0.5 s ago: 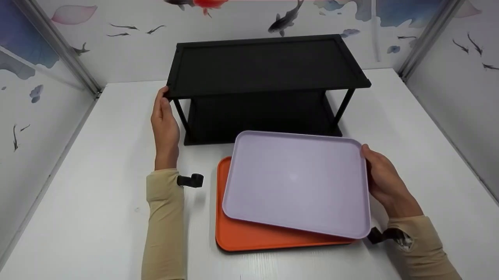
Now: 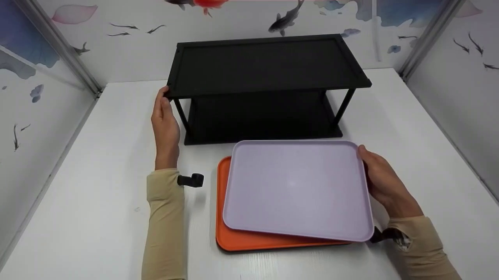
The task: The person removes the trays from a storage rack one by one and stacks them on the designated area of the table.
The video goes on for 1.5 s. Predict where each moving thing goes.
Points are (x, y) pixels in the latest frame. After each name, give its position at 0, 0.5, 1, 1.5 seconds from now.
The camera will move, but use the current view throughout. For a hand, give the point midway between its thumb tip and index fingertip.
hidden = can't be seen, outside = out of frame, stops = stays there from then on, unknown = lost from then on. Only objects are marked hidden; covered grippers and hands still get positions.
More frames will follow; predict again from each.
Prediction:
lavender plastic tray: (298, 189) (295, 187) (288, 191) hidden

